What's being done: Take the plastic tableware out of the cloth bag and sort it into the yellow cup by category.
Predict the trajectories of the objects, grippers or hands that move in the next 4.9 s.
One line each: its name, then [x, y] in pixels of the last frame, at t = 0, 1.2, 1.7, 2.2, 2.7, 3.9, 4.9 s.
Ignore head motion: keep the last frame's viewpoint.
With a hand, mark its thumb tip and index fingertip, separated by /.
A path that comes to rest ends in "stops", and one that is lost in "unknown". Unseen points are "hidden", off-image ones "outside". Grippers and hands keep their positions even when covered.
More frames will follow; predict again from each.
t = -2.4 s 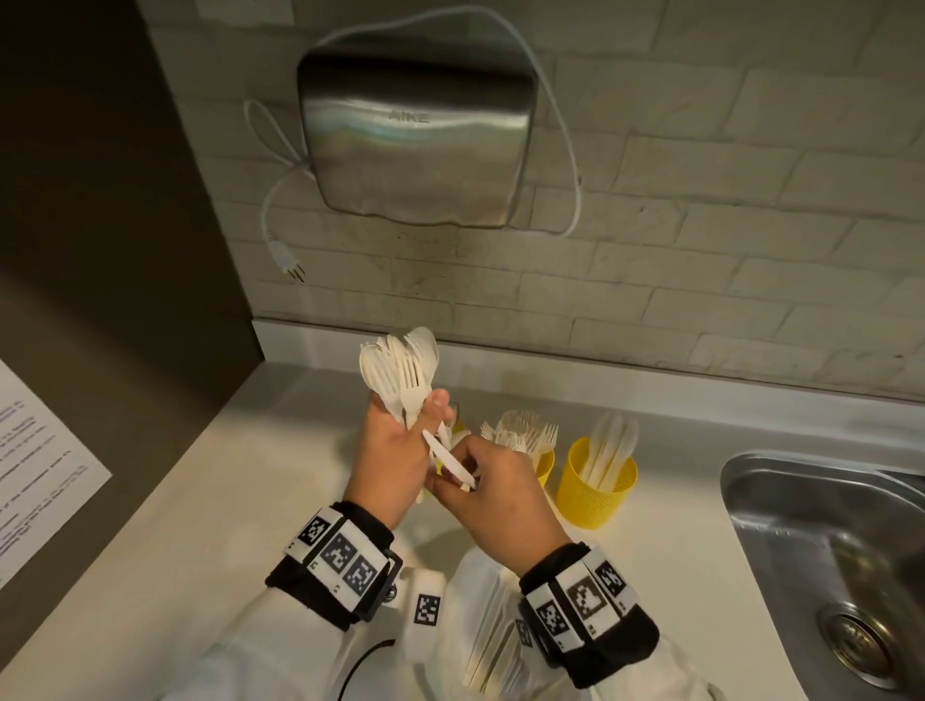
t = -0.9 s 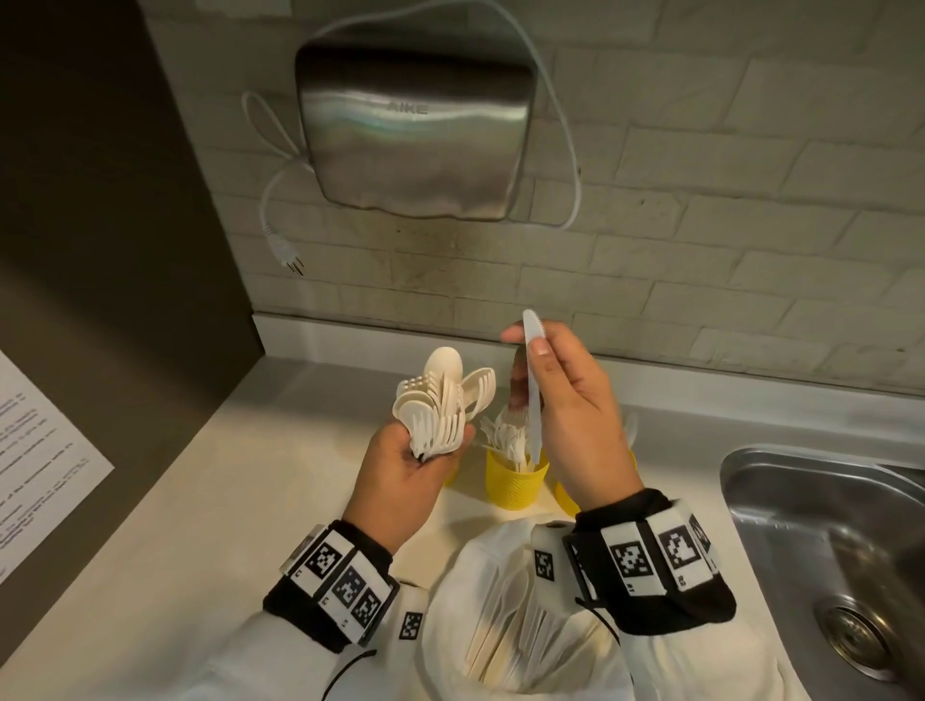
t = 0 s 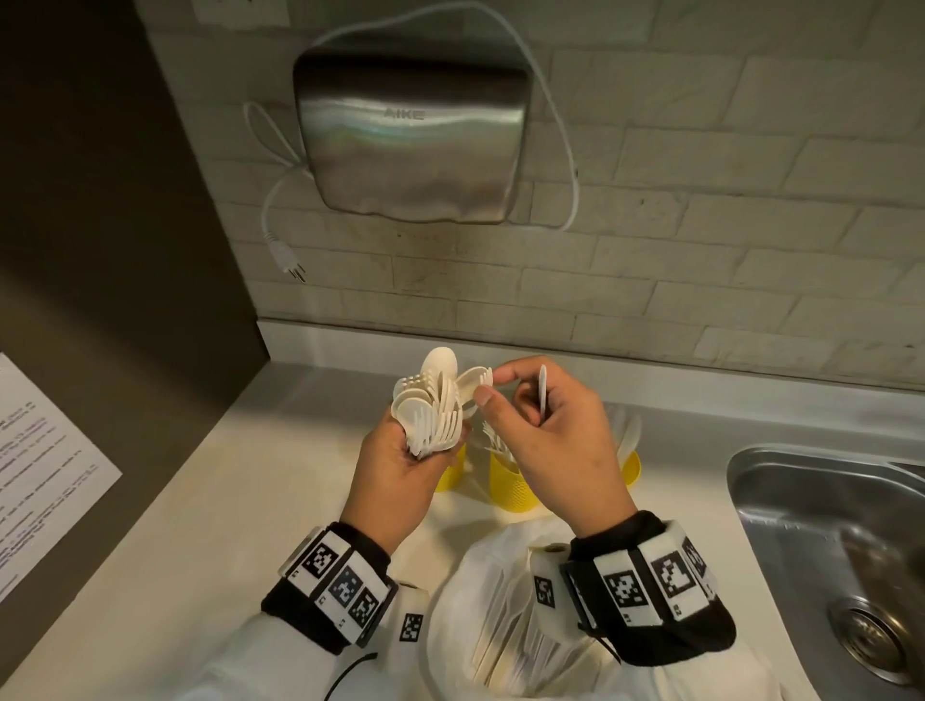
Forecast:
bunch of white plastic cutlery, mostly forks: [434, 416] [440, 409] [447, 412] [481, 425] [459, 416] [467, 431] [468, 442]
white plastic knife: [542, 393] [524, 414] [571, 401] [607, 444] hidden hidden hidden
bunch of white plastic spoons: hidden hidden hidden hidden hidden [590, 343] [567, 354]
left hand: [461, 429]/[451, 404] [454, 437]/[444, 391] [477, 429]/[465, 415] [509, 450]/[502, 424] [487, 438]/[481, 415] [480, 461]/[482, 420] [478, 472]/[483, 434]
right hand: [488, 385]/[492, 383] [550, 355]/[505, 349] [594, 360]/[583, 363] [601, 434]/[601, 421] [519, 367]/[511, 357] [633, 292]/[621, 293] [604, 302]/[601, 289]

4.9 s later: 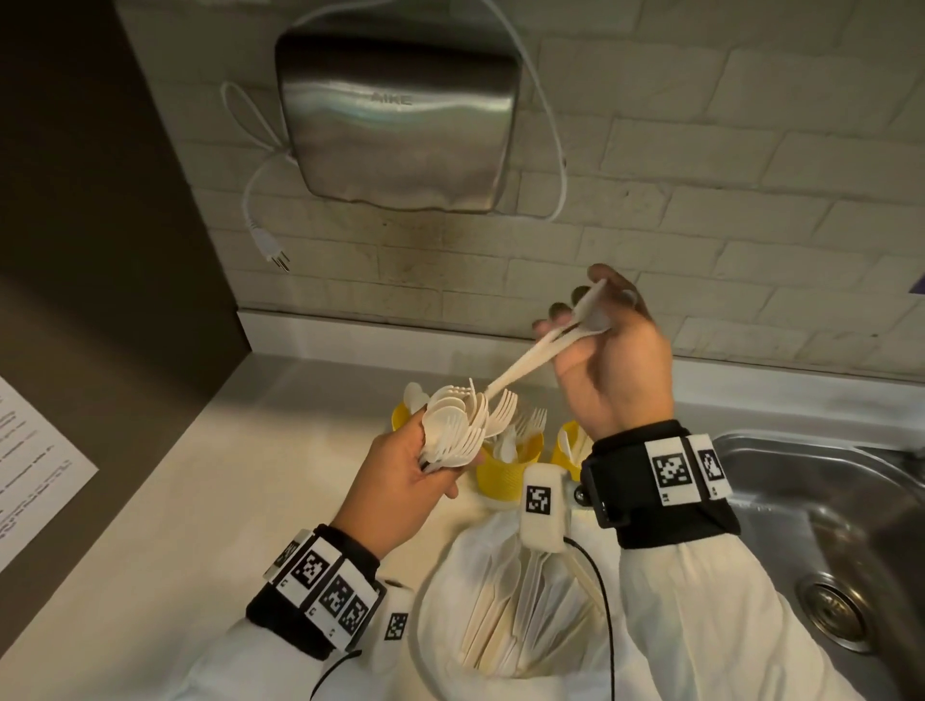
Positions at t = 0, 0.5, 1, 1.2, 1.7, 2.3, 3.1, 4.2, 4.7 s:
bunch of white plastic cutlery, mostly forks: [458, 431] [441, 409] [443, 409] [439, 411] [461, 416] [466, 424] [458, 416] [449, 413] [450, 408]
bunch of white plastic spoons: [556, 343] [516, 394] [520, 385] [511, 388] [545, 350] [584, 352] [592, 387] [498, 400] [507, 380]
left hand: [468, 460]/[473, 423] [457, 440]/[456, 400] [468, 437]/[464, 398] [464, 439]/[465, 404] [470, 448]/[481, 426] [470, 459]/[480, 433] [469, 446]/[472, 416] [457, 439]/[443, 405] [460, 437]/[449, 407]
right hand: [592, 292]/[590, 278] [465, 395]/[464, 373] [478, 371]/[470, 360] [471, 371]/[467, 354] [563, 319]/[552, 327] [599, 300]/[608, 269] [576, 332]/[601, 330] [478, 402]/[456, 383] [487, 372]/[481, 360]

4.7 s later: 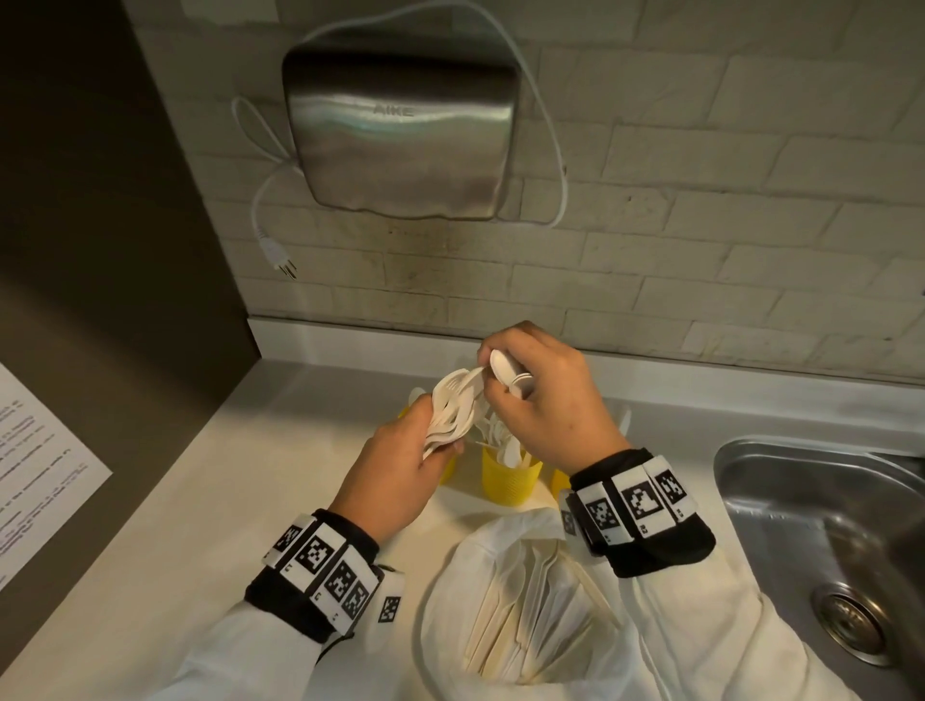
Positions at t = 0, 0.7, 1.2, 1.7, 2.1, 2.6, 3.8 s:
bunch of white plastic cutlery, mostly forks: [452, 412] [454, 409] [438, 399] [400, 402] [413, 444] [367, 443] [357, 430]
bunch of white plastic spoons: [507, 384] [554, 374] [583, 378] [533, 380] [458, 388] [430, 419] hidden
left hand: [462, 441]/[451, 411] [465, 431]/[471, 402] [451, 415]/[456, 432] [435, 395]/[437, 418] [447, 431]/[458, 442] [395, 431]/[411, 443] [386, 418]/[382, 440]
right hand: [487, 376]/[481, 364] [587, 316]/[587, 317] [606, 289]/[620, 308] [525, 318]/[529, 328] [418, 366]/[435, 364] [409, 409]/[425, 428] [406, 399]/[428, 373]

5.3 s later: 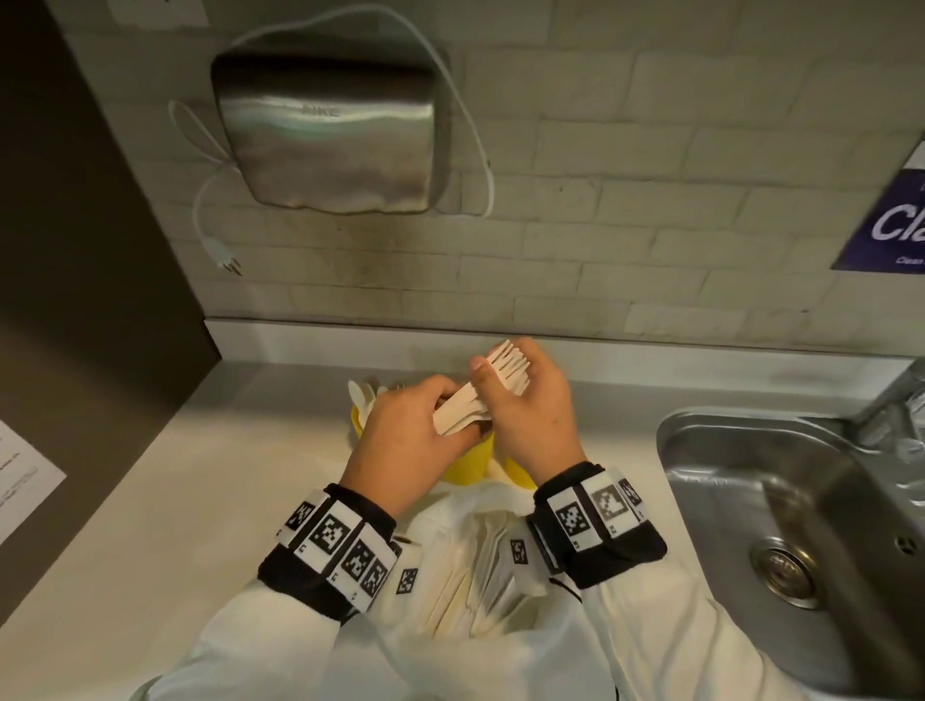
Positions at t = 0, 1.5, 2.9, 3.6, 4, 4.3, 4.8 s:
bunch of white plastic cutlery, mostly forks: [471, 400] [497, 391] [490, 428] stops
white cloth bag: [477, 581] [477, 581] [477, 581] [482, 589] [493, 591] stops
left hand: [484, 424]/[472, 400] [451, 456]/[454, 433] [454, 443]/[448, 428] [466, 604]/[437, 576] [493, 569]/[449, 553] [489, 572]/[456, 566] [490, 596]/[467, 560]
right hand: [476, 359]/[491, 373] [486, 357]/[502, 353] [462, 369]/[479, 358] [535, 590]/[539, 591] [514, 578]/[540, 562] [509, 568]/[517, 556] [508, 556]/[499, 522]

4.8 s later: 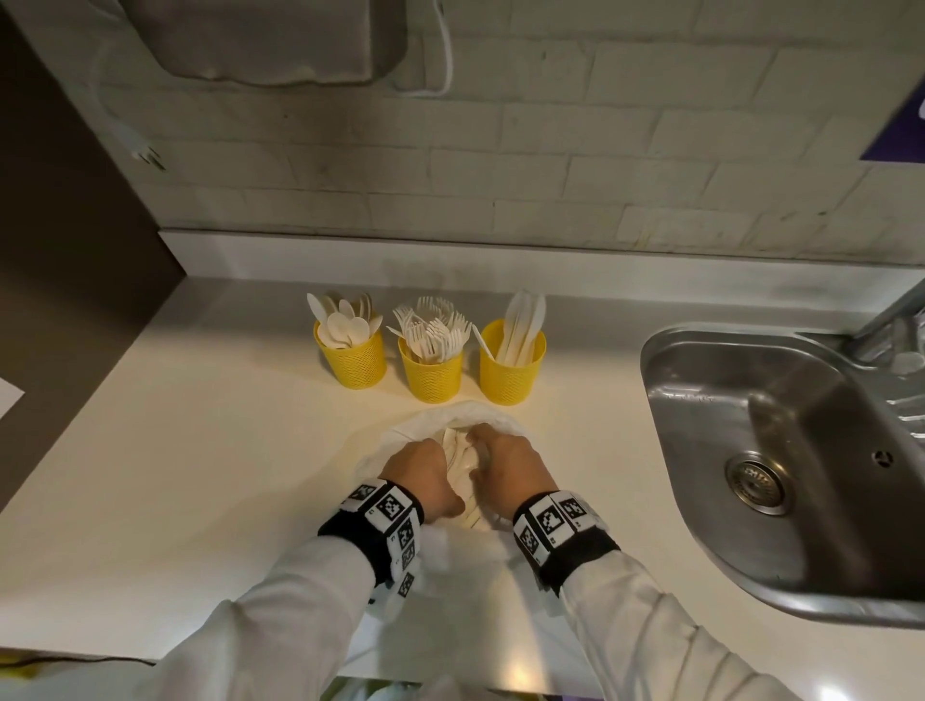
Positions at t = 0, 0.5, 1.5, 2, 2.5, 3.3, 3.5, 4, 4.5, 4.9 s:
bunch of plastic spoons and knives: hidden [462, 471] [470, 441] [466, 381] [468, 338] [480, 346] [479, 347] [482, 297] [425, 297] [355, 306]
white cloth bag: [458, 494] [462, 498] [406, 489] stops
left hand: [456, 504]/[435, 472] [439, 484]/[430, 454] [481, 467]/[469, 426] [499, 397]/[491, 370] [525, 356]/[514, 330] [467, 285]/[485, 246] [485, 292]/[499, 268] [386, 298]/[439, 329] [354, 286]/[421, 311] [390, 308]/[406, 306]
right hand: [475, 468]/[469, 436] [470, 474]/[474, 436] [484, 377]/[462, 405] [499, 337]/[486, 329] [447, 408]/[446, 343] [442, 388]/[461, 398] [447, 383]/[463, 392] [429, 314]/[440, 337] [378, 316]/[380, 325] [338, 365]/[355, 304]

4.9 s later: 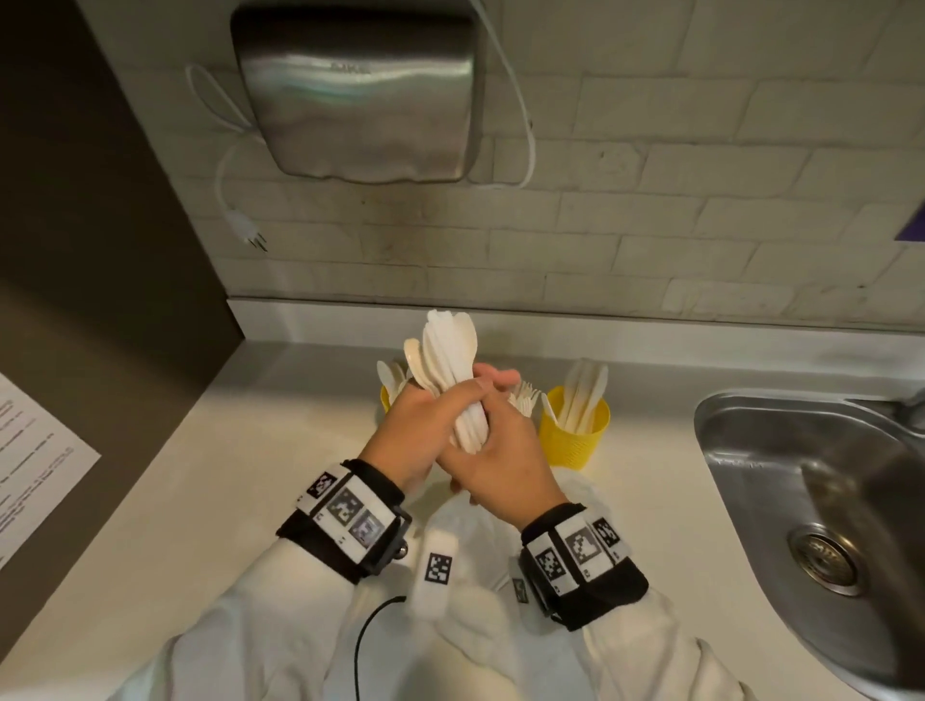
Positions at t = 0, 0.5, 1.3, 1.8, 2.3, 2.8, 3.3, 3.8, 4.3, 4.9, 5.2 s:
bunch of plastic spoons and knives: [452, 379] [442, 375] [435, 380] [414, 382] [423, 385] [425, 387] [419, 384] [424, 389] [429, 386] [438, 385] [428, 388]
bunch of white plastic knives: hidden hidden hidden hidden hidden [481, 371] [519, 353] [515, 373] [522, 345] [512, 339] [562, 352]
left hand: [487, 382]/[504, 380] [486, 384]/[474, 365] [454, 375]/[478, 372] [444, 390]/[453, 380] [465, 401]/[462, 379] [468, 401]/[460, 395] [453, 392]/[460, 387] [458, 388]/[465, 385] [459, 387]/[468, 382] [467, 386]/[479, 381] [457, 383]/[473, 395]
right hand: [434, 436]/[449, 376] [446, 429]/[435, 390] [443, 413]/[427, 389] [489, 401]/[476, 396] [483, 343]/[478, 331] [508, 339]/[510, 331] [557, 310]/[553, 308] [470, 339]/[471, 336] [489, 318]/[491, 315] [498, 318]/[488, 326] [597, 304]/[591, 308]

